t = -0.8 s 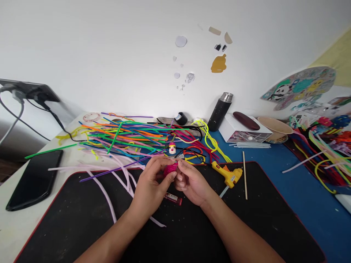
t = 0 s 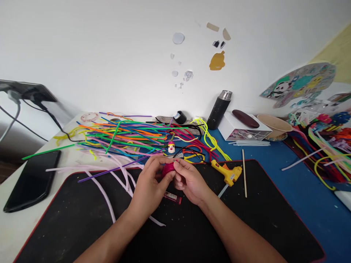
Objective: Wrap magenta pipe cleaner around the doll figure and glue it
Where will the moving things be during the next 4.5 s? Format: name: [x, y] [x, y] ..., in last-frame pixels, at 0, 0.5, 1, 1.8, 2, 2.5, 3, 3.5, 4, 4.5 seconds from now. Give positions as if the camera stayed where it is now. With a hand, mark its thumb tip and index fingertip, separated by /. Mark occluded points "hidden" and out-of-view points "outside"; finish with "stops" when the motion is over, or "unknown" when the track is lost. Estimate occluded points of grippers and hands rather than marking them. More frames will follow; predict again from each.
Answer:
right hand: [174, 161]/[171, 166] [175, 162]/[173, 166] [175, 160]/[176, 169] [172, 164]/[173, 166] [172, 164]/[173, 167] [173, 165]/[174, 168] [174, 168]/[176, 169] [176, 169]/[177, 170] [175, 169]/[176, 170] [175, 161]/[178, 168]

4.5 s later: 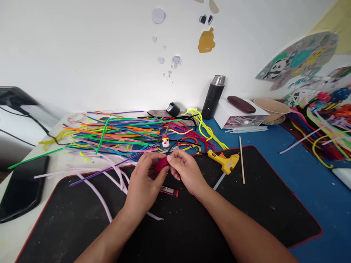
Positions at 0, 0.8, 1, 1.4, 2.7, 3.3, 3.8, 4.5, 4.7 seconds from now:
coiled magenta pipe cleaner body: [161, 164] [160, 162] [160, 162] [161, 164] [165, 165] [164, 163] [164, 165] [167, 163] [171, 163]
left hand: [165, 165]/[165, 158] [164, 164]/[162, 156] [164, 163]/[161, 155] [166, 165]/[164, 157] [169, 169]/[167, 158] [168, 169]/[163, 158] [167, 170]/[166, 159] [173, 175]/[168, 154] [174, 178]/[170, 153]
right hand: [167, 156]/[171, 162] [165, 162]/[168, 162] [166, 158]/[169, 162] [165, 157]/[170, 163] [170, 154]/[165, 156] [170, 157]/[168, 158] [171, 158]/[166, 157] [176, 151]/[173, 161] [179, 149]/[178, 165]

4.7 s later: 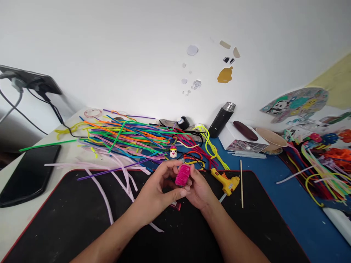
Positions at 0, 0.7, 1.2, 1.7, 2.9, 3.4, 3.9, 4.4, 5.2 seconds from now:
coiled magenta pipe cleaner body: [183, 175] [179, 175] [174, 176] [174, 174] stops
left hand: [188, 190]/[184, 166] [183, 182]/[181, 165] [178, 179]/[182, 170] [180, 177]/[179, 170] stops
right hand: [192, 163]/[186, 178] [187, 167]/[183, 177] [183, 169]/[177, 171] [183, 167]/[176, 169] [180, 167]/[174, 168] [181, 165]/[174, 169] [178, 168]/[175, 169] [180, 166]/[174, 169] [180, 166]/[173, 169]

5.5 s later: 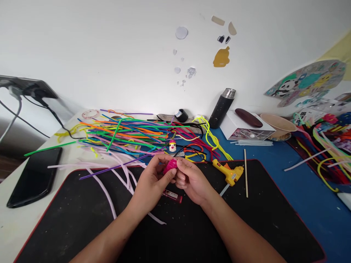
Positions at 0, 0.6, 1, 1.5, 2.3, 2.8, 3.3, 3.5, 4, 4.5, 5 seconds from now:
coiled magenta pipe cleaner body: [171, 167] [175, 168] [175, 171] [175, 174] [172, 173] [173, 172] [174, 173] [173, 173] [173, 172] stops
short magenta pipe cleaner piece: hidden hidden hidden hidden [175, 161] [176, 160] [176, 161] [186, 154] [181, 157] [180, 159] [179, 161]
left hand: [178, 169]/[173, 162] [181, 177]/[179, 160] [183, 181]/[181, 161] [178, 172]/[181, 164] [177, 169]/[175, 164] [178, 169]/[176, 163] [176, 170]/[174, 157] [176, 169]/[173, 157] [176, 169]/[173, 157] [175, 168]/[173, 158] [175, 169]/[174, 162]
right hand: [177, 160]/[176, 167] [184, 161]/[176, 163] [185, 162]/[175, 164] [181, 164]/[174, 166] [176, 161]/[176, 163] [180, 157]/[175, 160] [183, 157]/[183, 163] [191, 152]/[190, 158] [188, 154]/[190, 162] [187, 155]/[187, 161] [185, 155]/[185, 161]

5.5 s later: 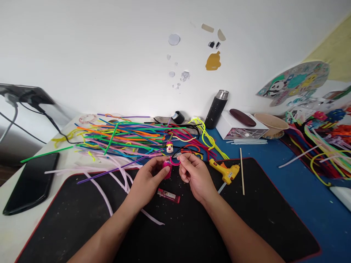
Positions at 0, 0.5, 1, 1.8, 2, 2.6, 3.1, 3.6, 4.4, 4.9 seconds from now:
short magenta pipe cleaner piece: [174, 162] [174, 162] [173, 163] [170, 163] [169, 164] [172, 175] [175, 176] [173, 172] [169, 166] [170, 165]
left hand: [172, 166]/[170, 160] [172, 166]/[170, 160] [170, 174]/[173, 170] [171, 164]/[169, 174] [172, 166]/[170, 176] [177, 174]/[175, 182] [179, 175]/[176, 186] [178, 176]/[172, 175] [170, 166]/[167, 167] [169, 165]/[168, 166]
right hand: [180, 155]/[180, 161] [180, 155]/[180, 162] [178, 157]/[179, 163] [172, 164]/[173, 168] [170, 167]/[171, 170] [171, 165]/[170, 166] [172, 164]/[173, 168] [174, 162]/[175, 167] [174, 161]/[174, 167] [173, 162]/[175, 171]

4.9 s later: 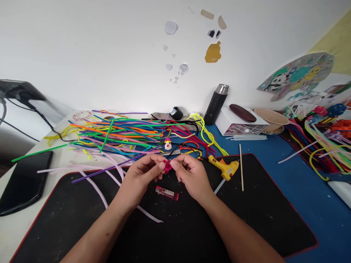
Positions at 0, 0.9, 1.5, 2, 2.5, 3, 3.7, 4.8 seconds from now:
short magenta pipe cleaner piece: [168, 163] [171, 169] [172, 173] [171, 171] [164, 162] [164, 166] [162, 165] [176, 155]
left hand: [167, 163]/[166, 164] [168, 174]/[175, 175] [172, 165]/[169, 176] [169, 165]/[165, 169] [165, 160]/[163, 164] [161, 157]/[161, 160] [160, 157]/[158, 163] [170, 172]/[167, 162]
right hand: [171, 160]/[173, 169] [174, 156]/[175, 164] [172, 160]/[172, 165] [171, 160]/[169, 163] [169, 164]/[168, 167] [166, 168]/[165, 172] [168, 165]/[166, 169] [182, 151]/[180, 158]

